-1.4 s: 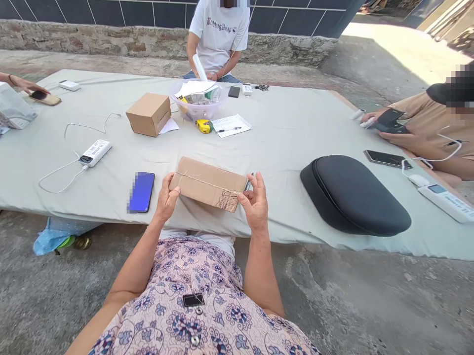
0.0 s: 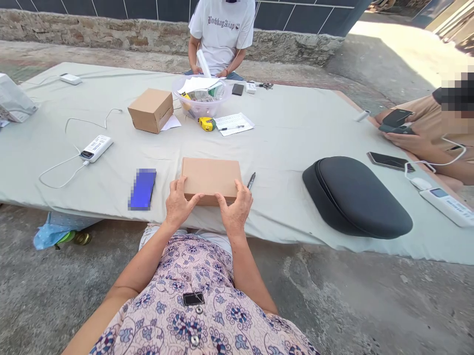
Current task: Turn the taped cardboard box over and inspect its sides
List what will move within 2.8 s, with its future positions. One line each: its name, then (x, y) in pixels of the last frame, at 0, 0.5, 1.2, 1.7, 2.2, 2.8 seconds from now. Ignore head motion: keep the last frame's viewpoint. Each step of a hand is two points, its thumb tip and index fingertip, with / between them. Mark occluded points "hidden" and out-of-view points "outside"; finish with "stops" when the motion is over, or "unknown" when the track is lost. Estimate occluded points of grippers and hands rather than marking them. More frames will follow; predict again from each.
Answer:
taped brown cardboard box: (210, 179) (209, 178) (209, 177) (209, 175) (211, 175) (225, 171)
left hand: (202, 194)/(186, 177) (182, 190)/(178, 181) (180, 195)/(179, 184) (177, 196)/(180, 190) (175, 192)/(181, 194) (183, 196)/(188, 187)
right hand: (217, 192)/(234, 180) (235, 193)/(237, 187) (227, 204)/(229, 199) (226, 203)/(228, 199) (228, 202)/(231, 196) (251, 197)/(255, 196)

